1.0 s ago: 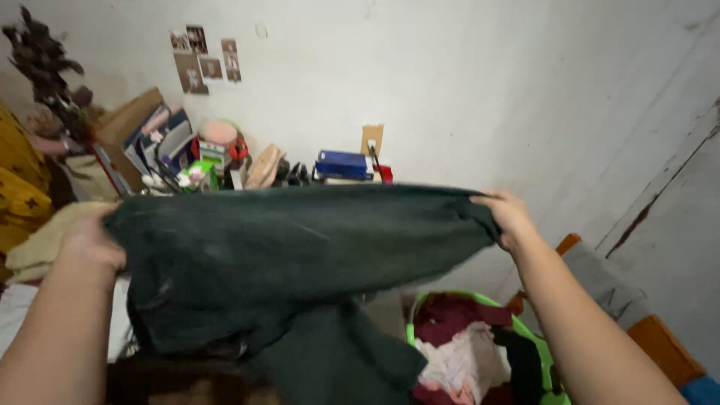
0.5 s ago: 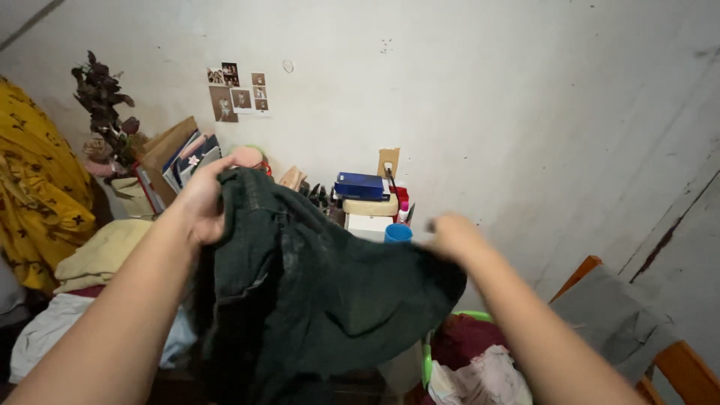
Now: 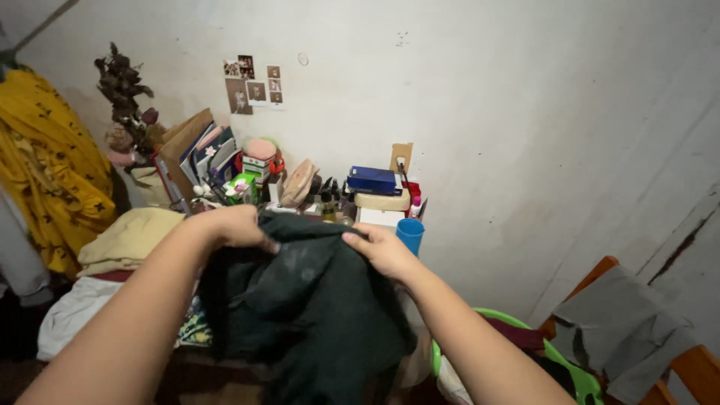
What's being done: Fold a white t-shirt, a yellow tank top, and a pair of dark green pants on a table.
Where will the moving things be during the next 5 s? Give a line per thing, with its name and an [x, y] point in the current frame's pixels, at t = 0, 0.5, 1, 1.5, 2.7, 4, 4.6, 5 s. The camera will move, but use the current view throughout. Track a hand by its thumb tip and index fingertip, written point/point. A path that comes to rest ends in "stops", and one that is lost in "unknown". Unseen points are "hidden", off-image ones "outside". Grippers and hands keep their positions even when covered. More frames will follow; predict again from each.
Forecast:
dark green pants: [309, 304] [345, 303] [337, 333] [325, 326] [357, 314] [387, 222] [392, 215] [405, 238]
left hand: [273, 259]/[271, 245] [305, 230]/[310, 238] [313, 228]/[329, 228] [301, 214]/[314, 219] [283, 265]/[271, 271] [265, 130]/[270, 143] [255, 70]/[258, 61] [316, 152]/[314, 130]
right hand: [344, 239]/[341, 241] [371, 217]/[366, 221] [322, 249]/[329, 211] [326, 265]/[320, 227] [390, 234]/[392, 220] [511, 118]/[513, 103] [511, 128]/[523, 114] [509, 129]/[527, 106]

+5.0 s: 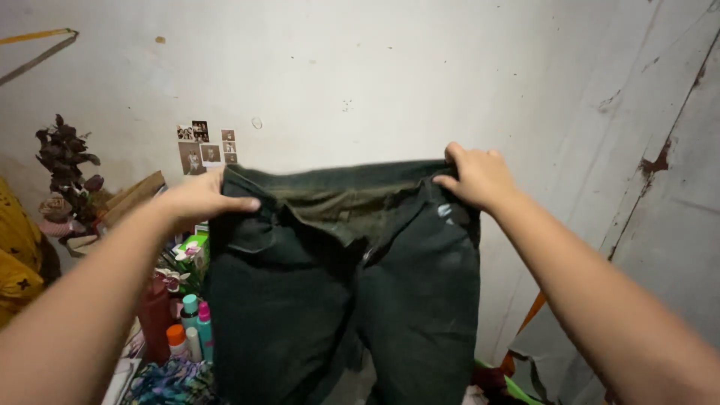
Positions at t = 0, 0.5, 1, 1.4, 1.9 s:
dark green pants: [349, 287] [340, 295] [336, 279] [328, 290] [337, 294]
left hand: [256, 206]/[257, 185] [270, 191]/[249, 199] [325, 187]/[328, 156] [316, 196]/[315, 166] [263, 319]/[274, 313]
right hand: [437, 180]/[450, 160] [411, 204]/[422, 203] [339, 152]/[335, 157] [311, 178]/[324, 156] [365, 164]/[385, 166]

